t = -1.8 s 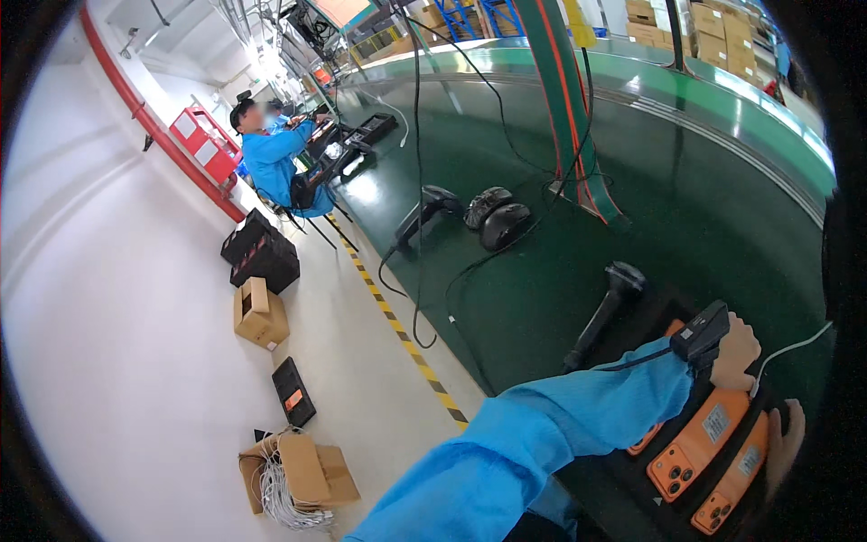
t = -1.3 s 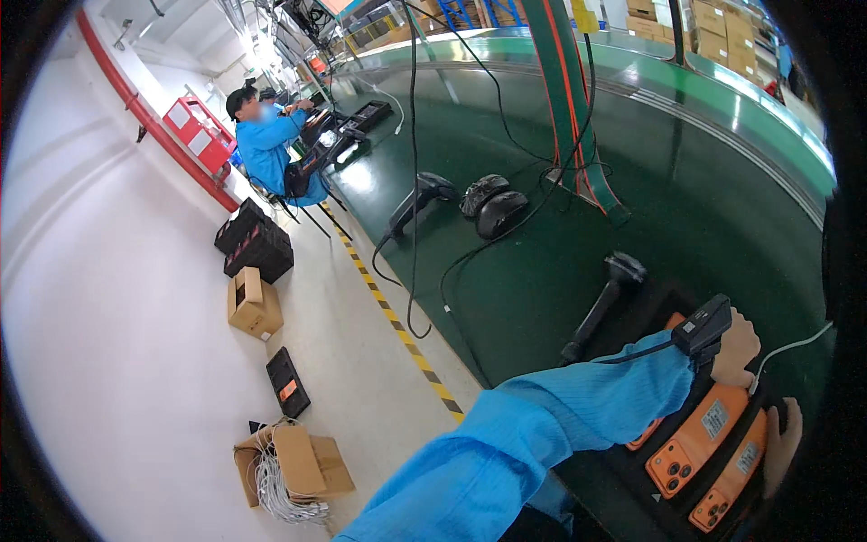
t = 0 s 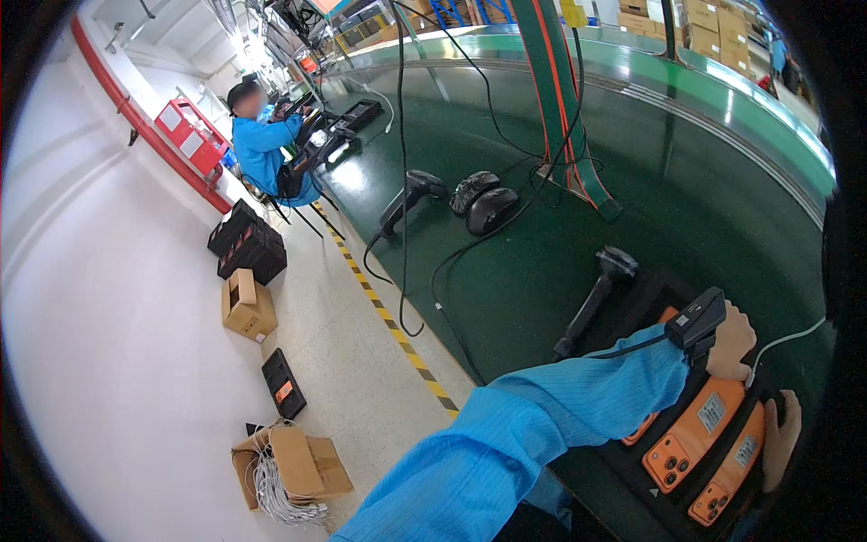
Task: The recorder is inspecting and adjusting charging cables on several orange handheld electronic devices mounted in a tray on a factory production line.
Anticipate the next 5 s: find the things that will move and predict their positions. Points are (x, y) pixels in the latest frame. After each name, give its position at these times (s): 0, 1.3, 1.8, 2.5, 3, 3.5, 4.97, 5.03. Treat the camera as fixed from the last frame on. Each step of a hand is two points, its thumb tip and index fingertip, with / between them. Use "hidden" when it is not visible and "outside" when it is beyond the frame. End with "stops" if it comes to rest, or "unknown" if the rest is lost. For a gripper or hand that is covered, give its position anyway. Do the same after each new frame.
white charging cable: (807, 332) (813, 328) (818, 322) (819, 312) hidden (823, 321) hidden hidden
left hand: (741, 380)/(729, 349) (740, 382)/(731, 351) (738, 377)/(727, 350) (730, 385)/(720, 357) (737, 384)/(726, 352) (738, 380)/(722, 353) (748, 360)/(746, 356) (760, 363)/(760, 358)
right hand: (776, 408)/(788, 397) (774, 411)/(785, 399) (772, 409)/(783, 397) (754, 414)/(764, 409) (760, 413)/(771, 405) (762, 411)/(774, 402) (766, 406)/(776, 390) (776, 414)/(786, 396)

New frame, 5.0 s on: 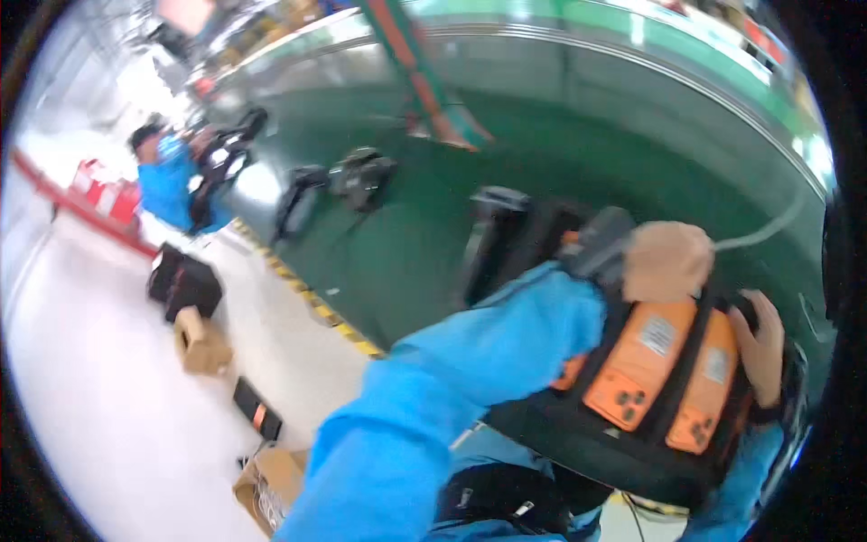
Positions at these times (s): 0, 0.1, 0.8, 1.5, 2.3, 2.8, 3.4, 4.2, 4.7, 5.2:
white charging cable: (782, 224) (786, 224) (776, 214) (746, 183) (725, 169) (725, 170) (752, 174) (747, 175) (755, 177) (762, 181)
left hand: (691, 268)/(689, 265) (707, 269)/(707, 264) (702, 284)/(689, 262) (679, 290)/(672, 262) (646, 288)/(661, 257) (653, 281)/(668, 255) (691, 254)/(677, 253) (680, 253)/(685, 238) (689, 254)/(684, 246) (694, 245)/(676, 257)
right hand: (731, 311)/(738, 293) (746, 317)/(753, 297) (666, 343)/(670, 305) (658, 341)/(661, 303) (655, 333)/(661, 299) (655, 332)/(667, 294) (703, 304)/(712, 283) stops

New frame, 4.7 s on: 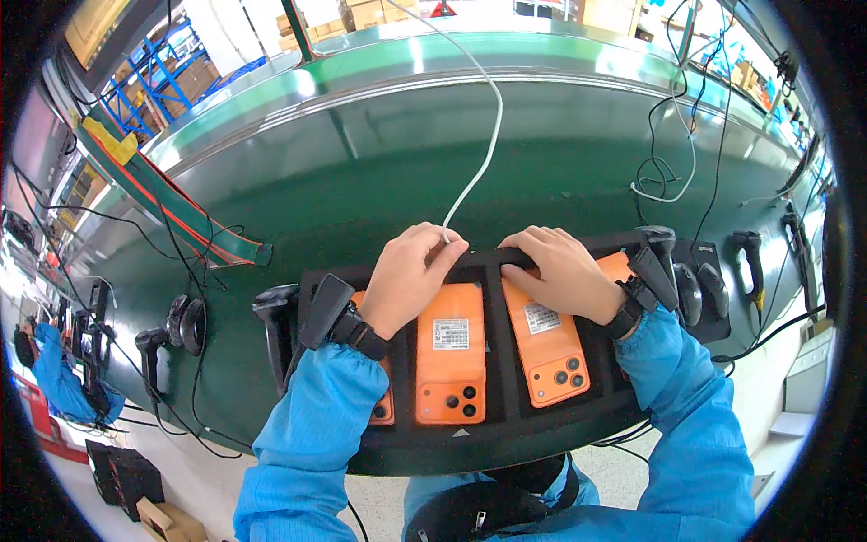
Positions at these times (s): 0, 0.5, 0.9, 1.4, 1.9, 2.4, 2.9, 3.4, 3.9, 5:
left hand: (460, 245)/(455, 240) (457, 236)/(452, 254) (460, 243)/(454, 260) stops

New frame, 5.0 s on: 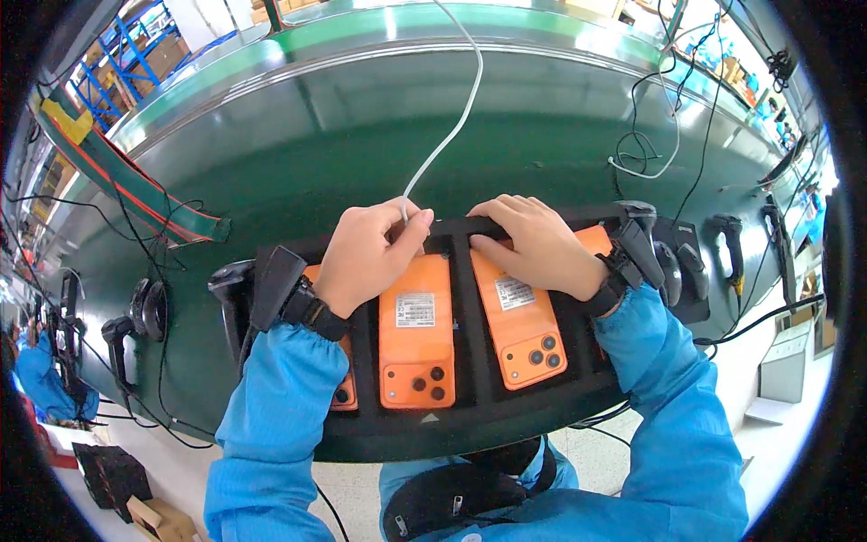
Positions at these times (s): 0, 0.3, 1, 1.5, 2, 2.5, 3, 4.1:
white charging cable: (474, 92) (474, 91) (474, 93) (468, 81) (491, 84) (457, 84) (463, 81) (457, 100)
left hand: (424, 217)/(416, 232) (422, 218)/(414, 233) (425, 216)/(417, 232) (430, 218)/(418, 207) (428, 210)/(425, 168) (408, 207)/(403, 155) (400, 211)/(398, 155) (408, 206)/(414, 177)
right hand: (478, 242)/(480, 218) (478, 244)/(479, 219) (478, 242)/(480, 218) (479, 242)/(482, 218) (500, 238)/(495, 211) (481, 239)/(480, 214) stops

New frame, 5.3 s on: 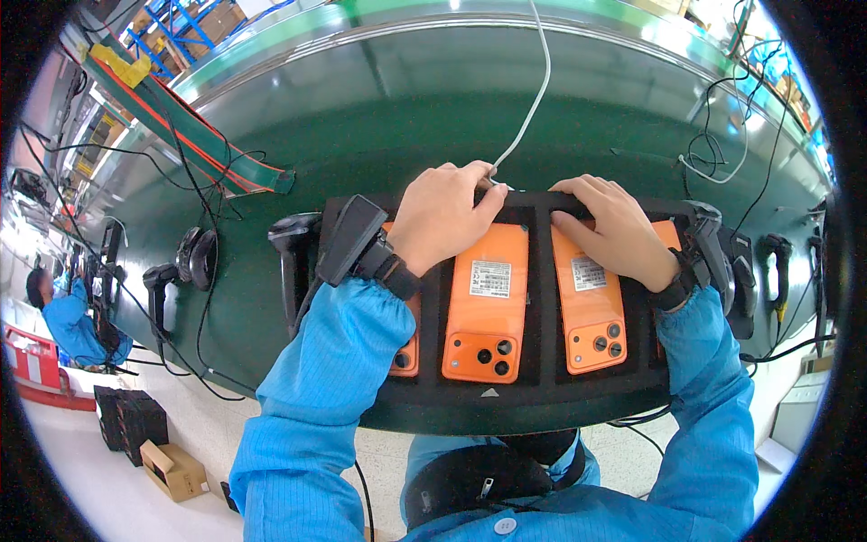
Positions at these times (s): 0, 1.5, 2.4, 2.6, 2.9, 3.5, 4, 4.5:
white charging cable: (545, 84) (558, 74) (579, 71) (580, 69) (589, 79) (587, 81) (595, 85) (594, 85)
left hand: (499, 190)/(484, 174) (488, 172)/(492, 164) (510, 179)/(517, 173) (516, 183)/(522, 174) (527, 197)/(532, 185) (513, 206)/(513, 202) (494, 221)/(513, 220) (494, 225)/(514, 220)

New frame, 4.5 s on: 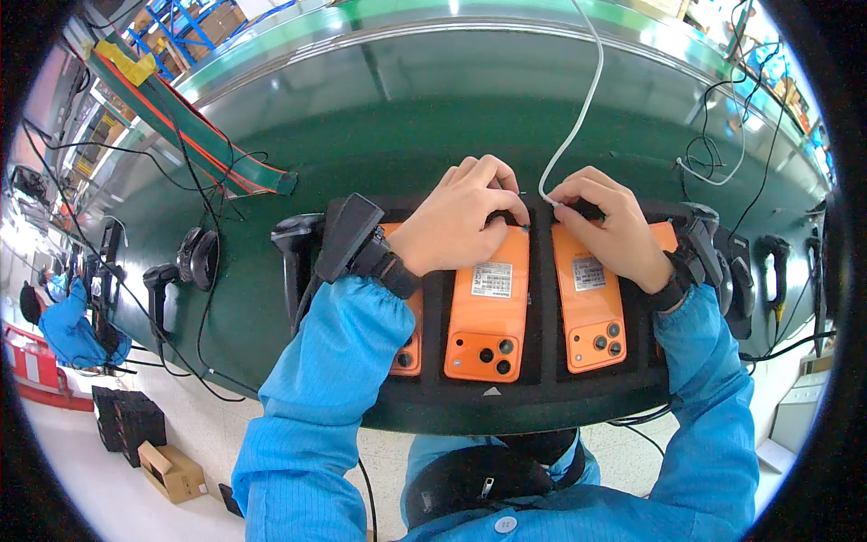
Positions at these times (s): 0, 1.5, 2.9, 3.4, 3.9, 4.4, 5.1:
white charging cable: (593, 88) (596, 88) (610, 117) stops
left hand: (495, 226)/(514, 221) (497, 223)/(509, 228) (535, 215)/(540, 222) stops
right hand: (563, 213)/(558, 200) (564, 215)/(559, 199) (586, 202)/(586, 194) stops

